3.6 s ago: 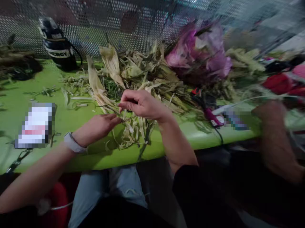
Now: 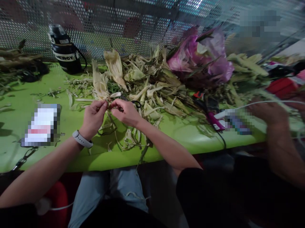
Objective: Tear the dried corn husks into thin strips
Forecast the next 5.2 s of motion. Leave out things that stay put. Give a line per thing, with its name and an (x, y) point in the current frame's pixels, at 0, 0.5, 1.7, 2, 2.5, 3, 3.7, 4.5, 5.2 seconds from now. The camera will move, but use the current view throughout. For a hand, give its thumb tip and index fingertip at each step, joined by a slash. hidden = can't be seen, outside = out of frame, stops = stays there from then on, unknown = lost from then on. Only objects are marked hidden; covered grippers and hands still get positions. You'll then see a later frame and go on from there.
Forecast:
left hand: (108, 104)/(110, 107) (108, 104)/(110, 107) (121, 115)/(120, 117) (119, 118)/(116, 118) (115, 111)/(115, 110) (122, 118)/(120, 118) (122, 123)/(121, 125) (122, 125)/(119, 125) (119, 122)/(117, 120)
right hand: (110, 111)/(110, 110) (109, 110)/(113, 113) (117, 109)/(120, 112) (116, 108)/(118, 111) (116, 101)/(118, 101) (116, 104)/(117, 104) (112, 109)/(113, 106) (116, 115)/(115, 114) (124, 124)/(122, 124)

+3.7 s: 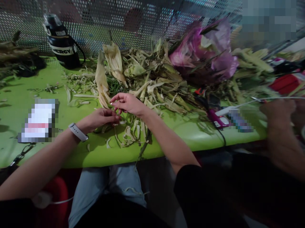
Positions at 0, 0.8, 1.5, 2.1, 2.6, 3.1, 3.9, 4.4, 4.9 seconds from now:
left hand: (121, 119)/(120, 122) (121, 121)/(118, 122) (117, 119)/(116, 117) (119, 121)/(118, 116) (119, 121)/(119, 118) (118, 122)/(119, 117) (114, 117)/(120, 115) (115, 116)/(119, 114) (115, 116)/(117, 115)
right hand: (111, 105)/(111, 103) (114, 111)/(113, 111) (123, 121)/(121, 120) (123, 122)/(122, 124) (124, 123)/(123, 125) (121, 112)/(117, 110) (122, 114)/(118, 114) (121, 116)/(118, 114) (122, 114)/(121, 114)

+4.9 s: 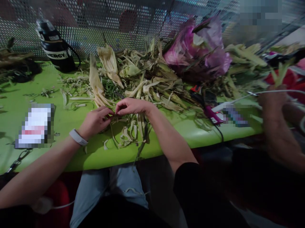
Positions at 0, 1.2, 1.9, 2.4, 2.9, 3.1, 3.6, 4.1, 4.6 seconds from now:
left hand: (111, 117)/(114, 116) (113, 119)/(114, 116) (114, 119)/(116, 116) (111, 117)/(115, 116) (104, 112)/(102, 114) (105, 114)/(103, 112) (112, 113)/(110, 112) (114, 114)/(109, 120) (113, 115)/(108, 120)
right hand: (119, 115)/(117, 115) (120, 116)/(117, 115) (120, 116)/(115, 115) (119, 113)/(117, 113) (127, 112)/(128, 113) (122, 109)/(123, 109) (118, 105)/(123, 105) (118, 106)/(122, 107) (122, 111)/(122, 110)

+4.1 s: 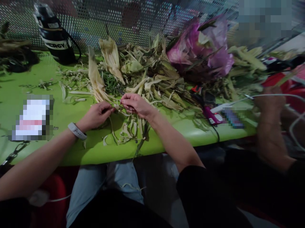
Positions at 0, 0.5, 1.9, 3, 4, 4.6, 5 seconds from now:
left hand: (114, 110)/(110, 115) (113, 110)/(108, 115) (113, 106)/(108, 114) (116, 112)/(116, 115) (113, 102)/(113, 107) (119, 111)/(115, 113) (111, 113)/(116, 106)

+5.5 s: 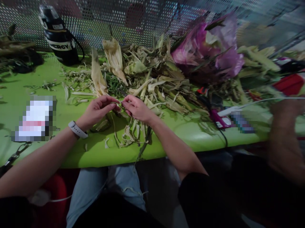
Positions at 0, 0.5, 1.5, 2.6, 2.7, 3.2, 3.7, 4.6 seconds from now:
left hand: (119, 106)/(119, 104) (126, 108)/(124, 109) (129, 103)/(124, 100) (122, 103)/(125, 100) (123, 104)/(126, 100) (125, 106)/(125, 100) (125, 105)/(125, 100) (117, 99)/(119, 98)
right hand: (119, 102)/(124, 106) (124, 98)/(128, 101) (128, 96)/(129, 99) (125, 106)/(126, 108) (126, 103)/(126, 108) (128, 101)/(128, 108) (126, 104)/(126, 105) (135, 99)/(138, 101)

